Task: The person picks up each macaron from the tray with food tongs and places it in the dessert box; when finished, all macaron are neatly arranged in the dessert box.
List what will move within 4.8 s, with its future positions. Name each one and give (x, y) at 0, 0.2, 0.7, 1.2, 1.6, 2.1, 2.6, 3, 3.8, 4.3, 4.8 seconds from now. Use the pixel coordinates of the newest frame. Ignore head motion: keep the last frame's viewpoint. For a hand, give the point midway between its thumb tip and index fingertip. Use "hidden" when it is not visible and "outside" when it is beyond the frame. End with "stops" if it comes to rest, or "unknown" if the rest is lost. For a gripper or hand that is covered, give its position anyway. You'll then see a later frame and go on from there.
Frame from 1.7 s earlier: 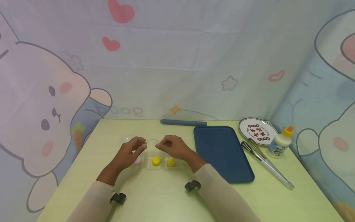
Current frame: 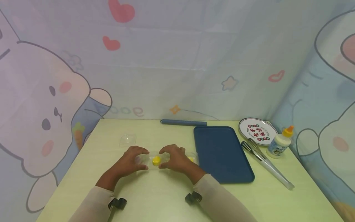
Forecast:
left hand: (150, 157) (150, 157) (150, 157) (150, 158) (150, 157) (145, 150) (131, 141) (126, 138) stops

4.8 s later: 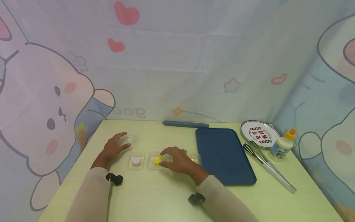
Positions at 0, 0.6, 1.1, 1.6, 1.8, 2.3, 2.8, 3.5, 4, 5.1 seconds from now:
clear plastic dome lid: (131, 141) (130, 140) (135, 142) (140, 145) (142, 146) (142, 148) (142, 146) (143, 147) (142, 147) (136, 158)
left hand: (130, 137) (130, 137) (135, 140) (141, 144) (142, 144) (139, 142) (137, 141) (141, 143) (139, 145) (132, 155)
right hand: (160, 156) (158, 154) (150, 148) (148, 146) (149, 145) (151, 147) (150, 145) (149, 142) (148, 144) (139, 155)

